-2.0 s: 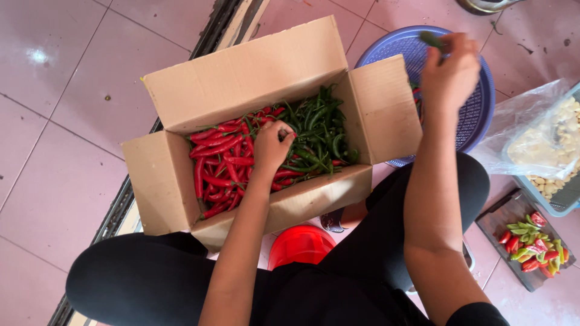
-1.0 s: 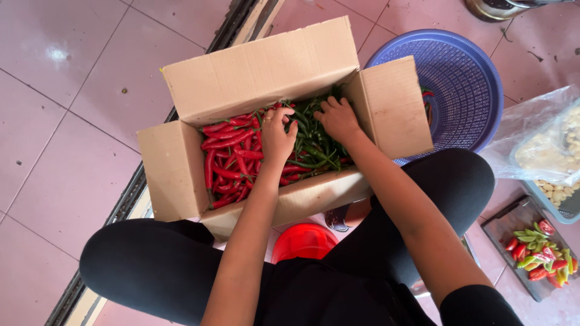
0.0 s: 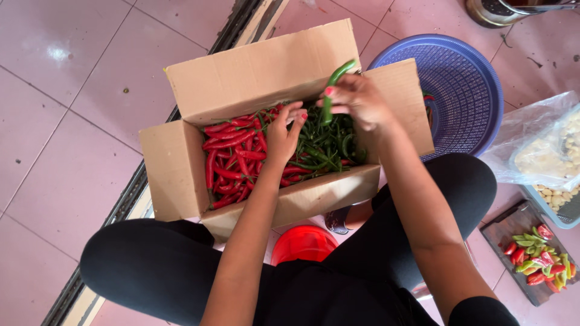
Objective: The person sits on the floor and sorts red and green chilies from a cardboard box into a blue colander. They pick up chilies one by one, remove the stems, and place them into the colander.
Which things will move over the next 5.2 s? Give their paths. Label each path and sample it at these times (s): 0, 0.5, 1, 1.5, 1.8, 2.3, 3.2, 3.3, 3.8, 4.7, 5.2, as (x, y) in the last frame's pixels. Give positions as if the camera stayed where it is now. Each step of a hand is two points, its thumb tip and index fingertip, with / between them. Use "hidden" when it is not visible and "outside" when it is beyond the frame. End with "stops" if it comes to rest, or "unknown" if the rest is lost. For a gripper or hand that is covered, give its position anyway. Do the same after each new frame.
long curved green chili: (331, 87) (380, 87) (431, 87) stops
green chili: hidden hidden hidden hidden hidden hidden hidden hidden (309, 105) (352, 75) hidden
left hand: (304, 117)/(299, 104) (297, 122)/(296, 110) (305, 124)/(301, 110) (308, 124)/(308, 115) (310, 117)/(313, 110) (307, 118)/(304, 101) (314, 148)/(316, 139) (311, 132)/(309, 124) (293, 108)/(292, 98) (284, 108)/(285, 110) (300, 133)/(302, 127)
right hand: (335, 87)/(330, 85) (435, 71)/(454, 55) (333, 119)/(331, 121) (328, 110)/(326, 108) (329, 102)/(324, 102) (313, 125)/(314, 110) (376, 81)/(374, 73) (357, 98)/(354, 83) (318, 112)/(318, 99) (365, 83)/(361, 77) (425, 74)/(432, 59)

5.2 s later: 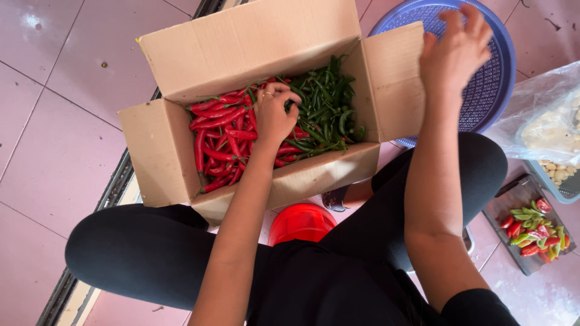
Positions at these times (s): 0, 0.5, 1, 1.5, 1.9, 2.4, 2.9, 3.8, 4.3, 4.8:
green chili: hidden hidden (328, 70) (323, 80) (442, 15) hidden hidden hidden hidden hidden
green chili: hidden hidden hidden hidden hidden hidden (309, 84) (392, 90) (440, 93) (440, 93)
left hand: (294, 107)/(297, 100) (285, 97)/(286, 83) (307, 88)/(307, 81) (304, 97)/(307, 95) (296, 96)/(295, 91) (300, 106)/(298, 103) (297, 88)/(300, 74) (282, 92)/(288, 71) (292, 87)/(294, 71) (304, 88)/(301, 81)
right hand: (431, 37)/(440, 19) (317, 117)/(316, 109) (337, 62)/(333, 54) (332, 66)/(325, 68) (441, 15)/(444, 10) (354, 69)/(348, 60) (310, 91)/(308, 87) (337, 74)/(333, 70) (318, 92)/(323, 83) (316, 81)/(316, 77)

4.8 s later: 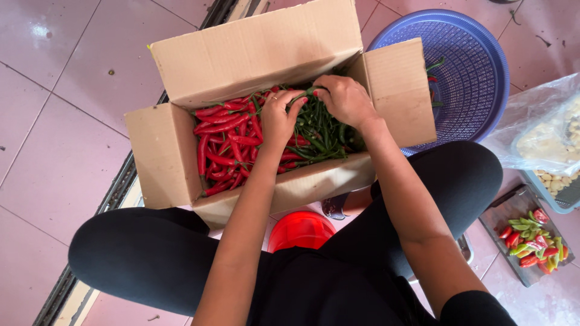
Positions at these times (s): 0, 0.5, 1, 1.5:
green chili: (306, 93) (320, 85) hidden hidden
left hand: (305, 98)/(302, 91) (295, 93)/(301, 95) (307, 119)/(311, 108) (302, 108)/(306, 99)
right hand: (316, 91)/(316, 87) (329, 85)/(324, 83) (419, 59)/(430, 42) (327, 110)/(323, 98)

